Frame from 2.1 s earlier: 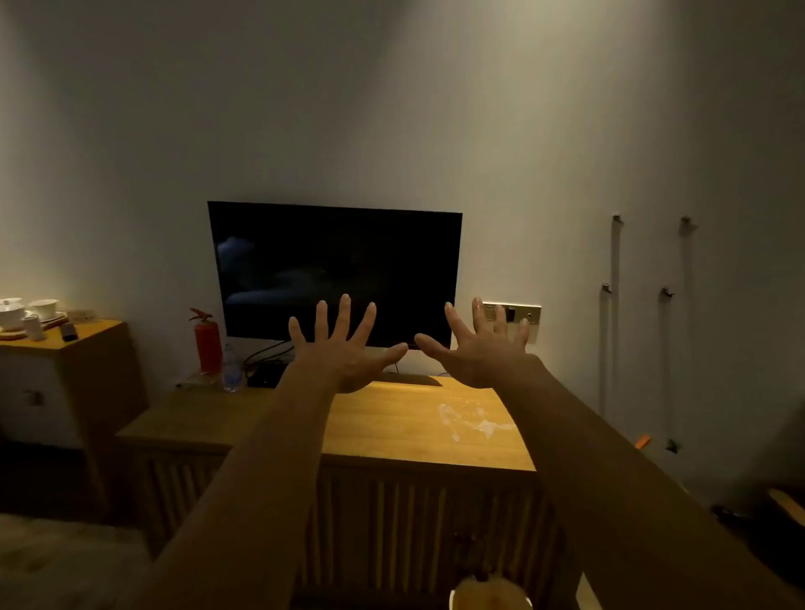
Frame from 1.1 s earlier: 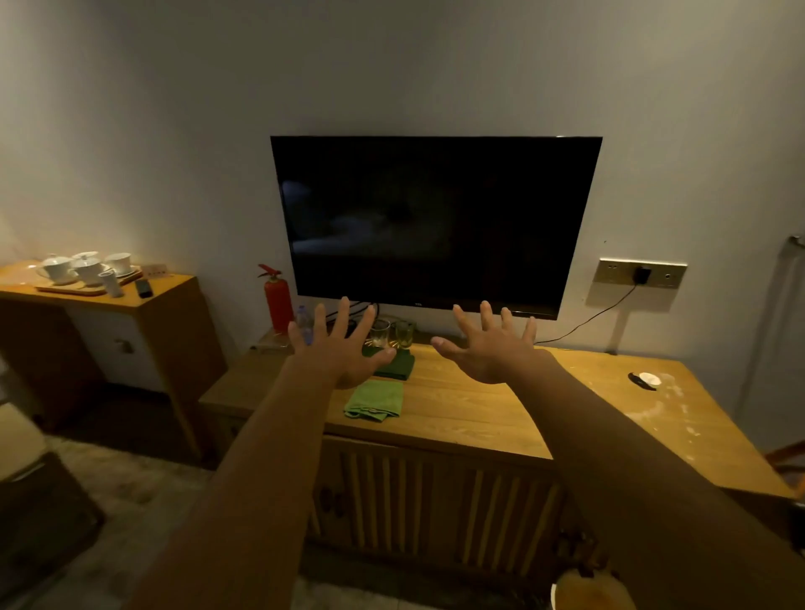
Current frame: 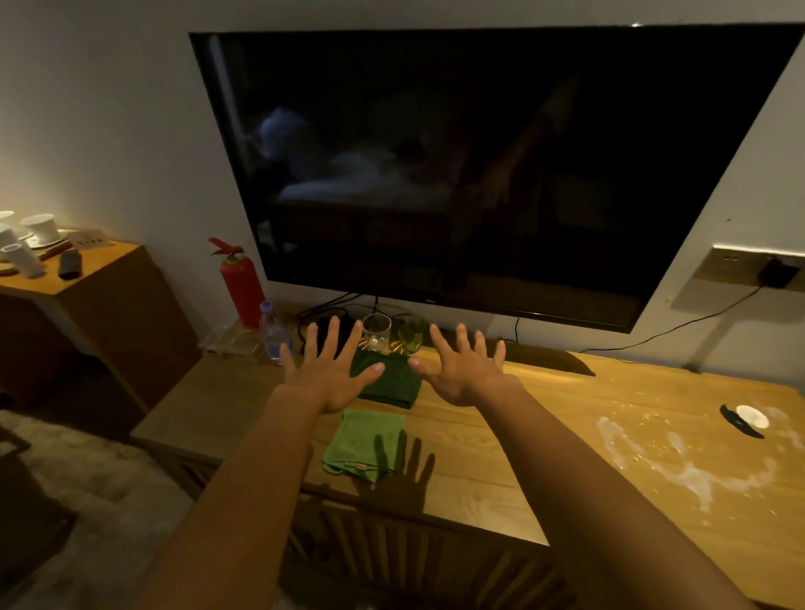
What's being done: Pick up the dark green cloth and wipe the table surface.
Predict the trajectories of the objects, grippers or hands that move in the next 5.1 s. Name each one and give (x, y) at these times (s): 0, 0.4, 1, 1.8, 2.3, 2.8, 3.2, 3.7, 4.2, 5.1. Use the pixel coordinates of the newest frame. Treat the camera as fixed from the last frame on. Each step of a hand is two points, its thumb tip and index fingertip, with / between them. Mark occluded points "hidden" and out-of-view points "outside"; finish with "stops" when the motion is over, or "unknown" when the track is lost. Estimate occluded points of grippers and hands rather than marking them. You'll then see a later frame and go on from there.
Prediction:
dark green cloth: (389, 380) (389, 380) (382, 379) (388, 379) (437, 378) (526, 427) (606, 454) (616, 376) (637, 337) (580, 366)
left hand: (380, 364)/(360, 320) (357, 358)/(345, 328) (346, 390)/(366, 365) (358, 374)/(364, 373) (410, 343)/(415, 343) (502, 384)/(508, 385) (581, 405)/(591, 406) (591, 345)/(596, 341) (565, 336)/(559, 338) (576, 372)/(579, 364)
right hand: (412, 358)/(434, 323) (389, 366)/(410, 339) (391, 399)/(392, 386) (410, 394)/(410, 384) (464, 379)/(460, 364) (586, 419)/(578, 409) (680, 444)/(678, 443) (671, 368)/(662, 356) (650, 330)/(646, 318) (610, 371)/(602, 362)

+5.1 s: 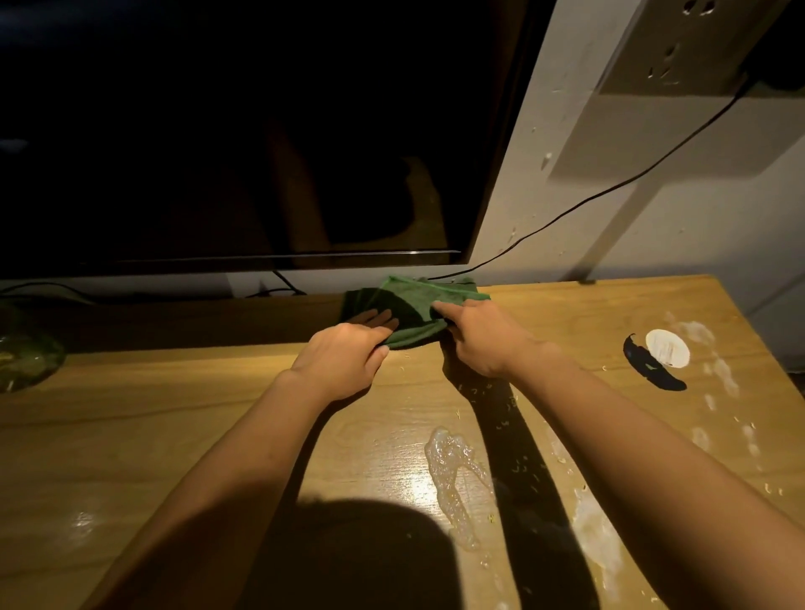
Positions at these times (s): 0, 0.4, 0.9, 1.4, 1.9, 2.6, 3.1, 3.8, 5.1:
dark green cloth: (413, 309) (409, 329) (408, 418) (424, 516) (443, 603) outside outside outside (497, 304)
left hand: (389, 343)/(397, 320) (375, 369)/(390, 338) (375, 479)/(389, 439) (390, 599)/(403, 541) outside outside outside outside (456, 322)/(475, 289)
right hand: (449, 327)/(438, 307) (459, 356)/(444, 326) (472, 453)/(449, 414) (493, 567)/(469, 505) outside/(497, 589) outside outside outside (536, 318)/(515, 293)

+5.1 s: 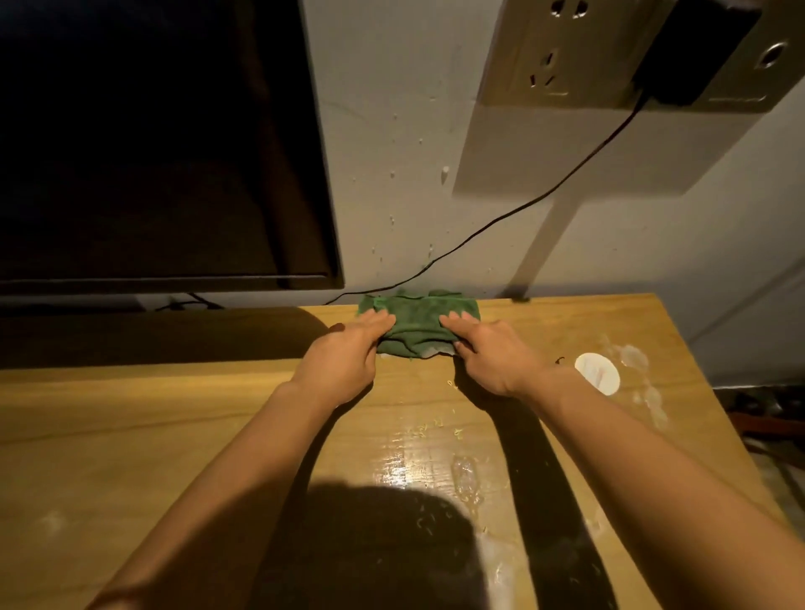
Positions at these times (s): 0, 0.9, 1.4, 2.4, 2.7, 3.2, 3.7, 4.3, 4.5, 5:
dark green cloth: (418, 323) (425, 434) (434, 541) outside outside outside outside outside outside outside
left hand: (371, 342)/(393, 307) (362, 459)/(386, 420) (362, 587)/(388, 533) outside outside outside outside outside outside outside
right hand: (457, 340)/(440, 311) (474, 459)/(457, 419) (494, 570)/(470, 516) outside outside outside outside outside outside outside

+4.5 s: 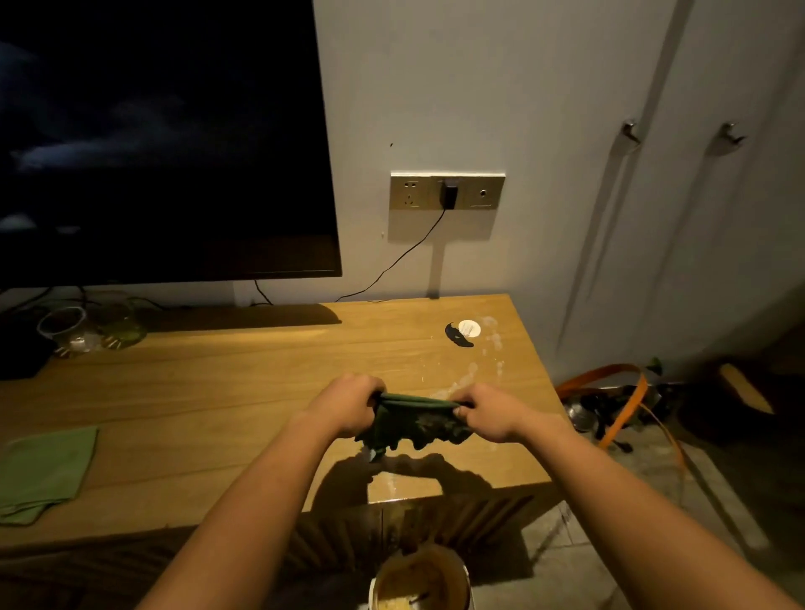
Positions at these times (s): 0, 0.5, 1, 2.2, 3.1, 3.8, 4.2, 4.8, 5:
dark green cloth: (415, 421) (425, 349) (429, 282) (424, 341) (425, 386) (426, 447) (425, 486) (428, 515) (430, 554)
left hand: (371, 407)/(387, 398) (390, 330)/(399, 320) (399, 284)/(406, 274) (400, 354)/(410, 342) (398, 410)/(413, 391) (402, 482)/(414, 455) (398, 537)/(412, 505) (403, 544)/(410, 517) (402, 551)/(411, 536)
right hand: (455, 409)/(443, 417) (461, 327)/(450, 332) (452, 271)/(441, 272) (450, 356)/(437, 348) (455, 407)/(442, 395) (460, 477)/(445, 452) (465, 522)/(444, 492) (462, 561)/(448, 521) (456, 545)/(445, 525)

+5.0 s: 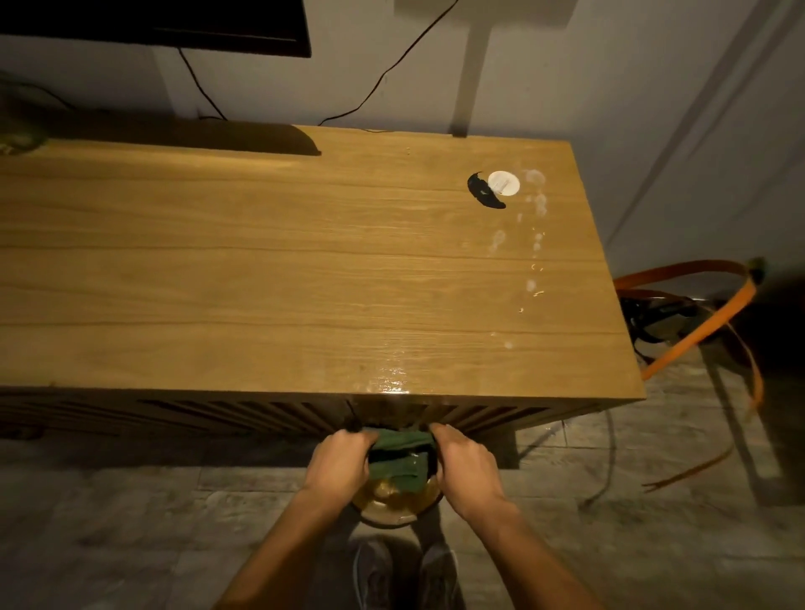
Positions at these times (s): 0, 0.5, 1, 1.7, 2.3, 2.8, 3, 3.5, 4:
dark green cloth: (401, 457) (401, 453) (449, 358) (552, 157) (540, 112) (519, 141) (519, 144) (514, 163) (518, 196)
left hand: (366, 449)/(381, 432) (357, 453)/(371, 448) (379, 333)/(413, 319) (498, 132)/(521, 111) (496, 90)/(510, 95) (505, 155)/(496, 152) (501, 150)/(495, 142) (495, 168)/(499, 154) (492, 203)/(503, 184)
right hand: (435, 451)/(425, 427) (442, 471)/(431, 459) (528, 348)/(497, 342) (629, 115)/(597, 122) (588, 82)/(570, 97) (543, 149)/(538, 149) (541, 155)/(538, 147) (542, 175)/(531, 160) (555, 212)/(535, 195)

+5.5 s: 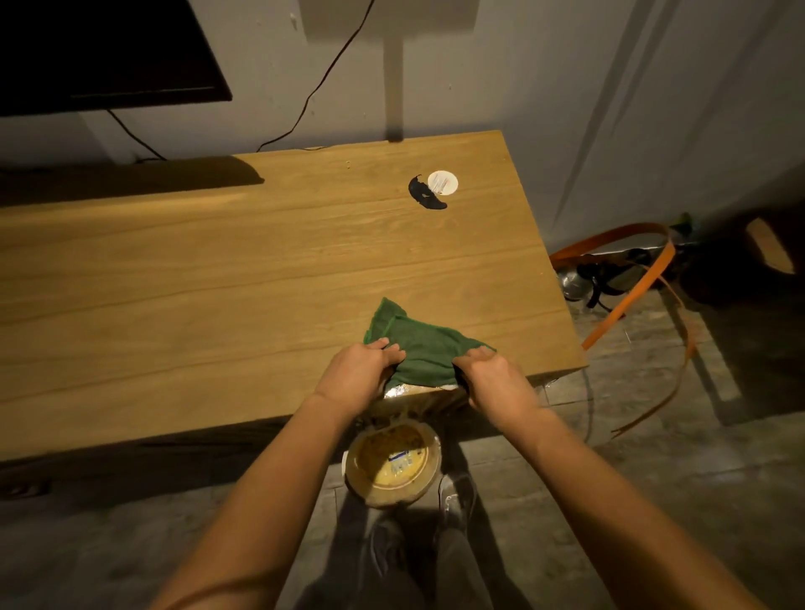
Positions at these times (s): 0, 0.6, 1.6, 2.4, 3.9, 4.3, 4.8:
dark green cloth: (423, 347) (386, 449) (494, 187) (478, 142) (488, 308) (440, 374) (404, 323)
left hand: (389, 365)/(406, 347) (346, 458)/(359, 441) (440, 198)/(457, 191) (451, 138)/(459, 129) (458, 314)/(477, 292) (411, 409)/(428, 383) (356, 306)/(370, 303)
right hand: (472, 383)/(460, 372) (428, 467)/(414, 448) (539, 178)/(521, 178) (500, 141)/(489, 126) (519, 318)/(511, 301) (488, 387)/(468, 355) (438, 291)/(428, 288)

